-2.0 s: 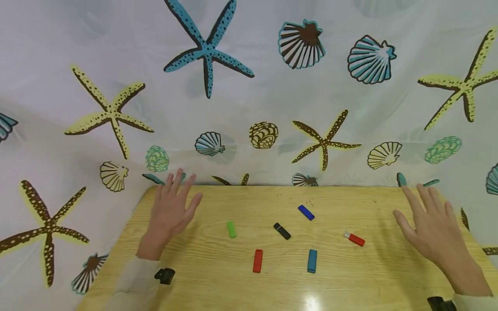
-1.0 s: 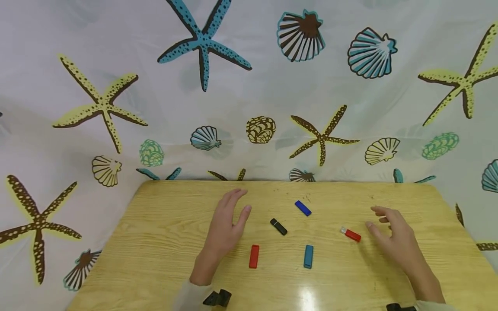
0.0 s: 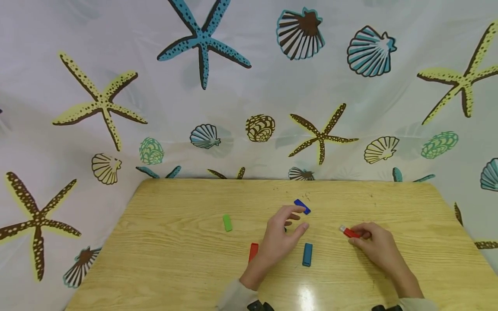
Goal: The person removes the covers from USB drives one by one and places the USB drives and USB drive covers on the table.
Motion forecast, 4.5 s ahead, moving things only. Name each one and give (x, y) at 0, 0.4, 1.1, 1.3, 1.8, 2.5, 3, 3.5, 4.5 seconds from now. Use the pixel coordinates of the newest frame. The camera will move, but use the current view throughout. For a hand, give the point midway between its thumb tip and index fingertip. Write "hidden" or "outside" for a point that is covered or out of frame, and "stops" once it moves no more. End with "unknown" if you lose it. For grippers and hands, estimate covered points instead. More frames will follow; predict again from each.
red USB drive: (351, 233) (350, 237) (335, 234) (333, 236) (327, 236) (321, 234) (319, 234) (319, 237) (319, 239)
clear USB cover: (342, 229) (341, 233) (324, 232) (322, 233) (315, 233) (309, 232) (307, 233) (307, 236) (307, 238)
left hand: (288, 210) (299, 215) (303, 224) (303, 225) (298, 225) (293, 224) (291, 225) stops
right hand: (327, 226) (326, 229) (313, 228) (311, 229) (306, 229) (300, 228) (298, 228) (299, 230) (299, 232)

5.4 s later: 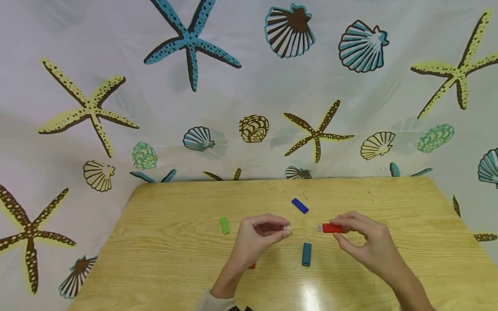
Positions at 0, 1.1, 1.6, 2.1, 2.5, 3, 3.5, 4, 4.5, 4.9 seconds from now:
red USB drive: (331, 228) (336, 200) (341, 200) stops
clear USB cover: (287, 229) (285, 226) (284, 227) (286, 228) (285, 227) (293, 224) (310, 213) (315, 204) (323, 205) (328, 205)
left hand: (273, 220) (271, 217) (271, 217) (273, 218) (272, 218) (278, 215) (294, 205) (298, 198) (306, 199) (310, 199)
right hand: (312, 222) (316, 196) (319, 196) (320, 200) (320, 200) (321, 200) (325, 202) (323, 211) (313, 224) (304, 236)

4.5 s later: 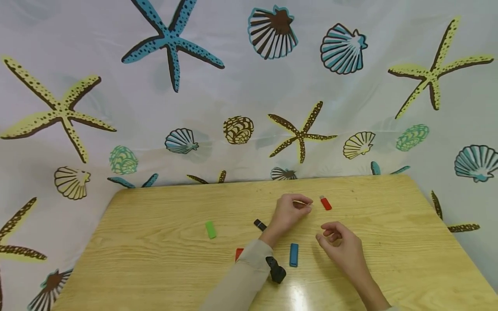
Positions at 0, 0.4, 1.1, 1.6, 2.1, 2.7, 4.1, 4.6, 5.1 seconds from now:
teal USB drive: (293, 258) (293, 258) (293, 258) (293, 258) (294, 256) (297, 246) (284, 236) (283, 230) (282, 230)
teal USB cover: (294, 246) (294, 246) (294, 246) (294, 246) (295, 245) (298, 235) (273, 231) stops
left hand: (292, 200) (296, 199) (299, 199) (293, 199) (275, 206) (262, 216) (255, 223) stops
right hand: (299, 224) (291, 237) (285, 243) (277, 243) (273, 245) (276, 236) (266, 226) (266, 221) (263, 225)

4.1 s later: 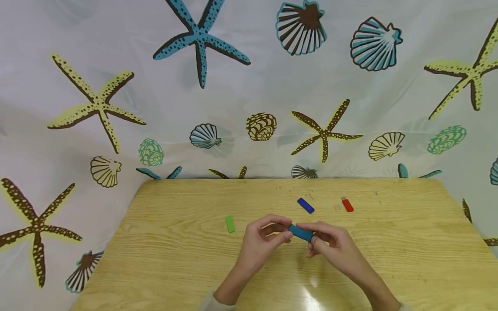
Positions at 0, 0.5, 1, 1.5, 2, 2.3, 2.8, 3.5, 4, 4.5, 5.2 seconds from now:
teal USB drive: (304, 235) (303, 229) (303, 229) (303, 231) (302, 232) (302, 233) (303, 234) (306, 236) (325, 222) (339, 217) (344, 205)
teal USB cover: (293, 229) (290, 228) (289, 228) (289, 230) (288, 231) (288, 231) (289, 233) (288, 235) (276, 227) stops
left hand: (275, 220) (274, 220) (273, 221) (274, 223) (275, 223) (275, 223) (275, 225) (271, 226) (263, 220) stops
right hand: (285, 224) (286, 219) (283, 223) (282, 225) (283, 225) (282, 226) (282, 229) (289, 229) (305, 216) (318, 209) (322, 201)

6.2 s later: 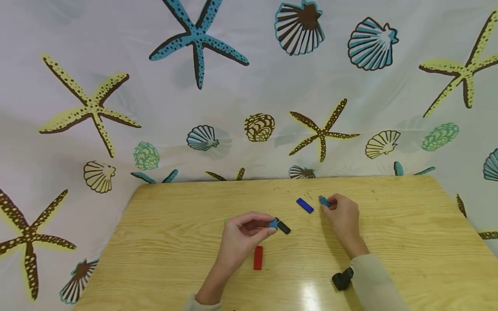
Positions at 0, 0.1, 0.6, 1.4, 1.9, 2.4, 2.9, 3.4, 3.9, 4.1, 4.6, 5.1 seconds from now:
teal USB cover: (273, 224) (272, 223) (272, 223) (287, 224) (301, 208) (317, 199) (316, 201) (315, 208) stops
left hand: (259, 218) (259, 217) (259, 216) (274, 218) (286, 203) (299, 194) (299, 196) (297, 202) (295, 201) (292, 197) (270, 196) (260, 207)
right hand: (304, 198) (304, 200) (303, 204) (315, 210) (325, 208) (328, 209) (317, 211) (312, 215) (308, 216) (302, 214) (291, 208) (287, 207)

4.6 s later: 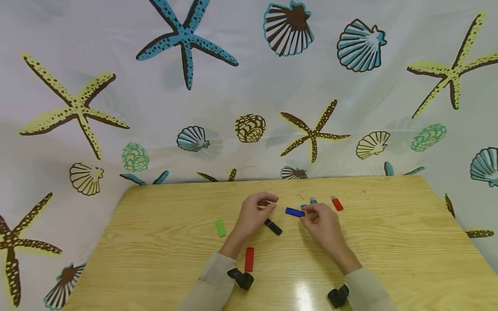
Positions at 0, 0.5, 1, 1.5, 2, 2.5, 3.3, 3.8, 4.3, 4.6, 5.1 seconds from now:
dark blue USB drive: (295, 213) (294, 214) (292, 218) (292, 223) (282, 231) (283, 233) (286, 233) (290, 235) stops
left hand: (261, 197) (251, 208) (249, 210) (255, 213) (258, 218) (261, 221) (262, 223) stops
right hand: (283, 209) (279, 208) (278, 213) (279, 218) (273, 224) (272, 227) stops

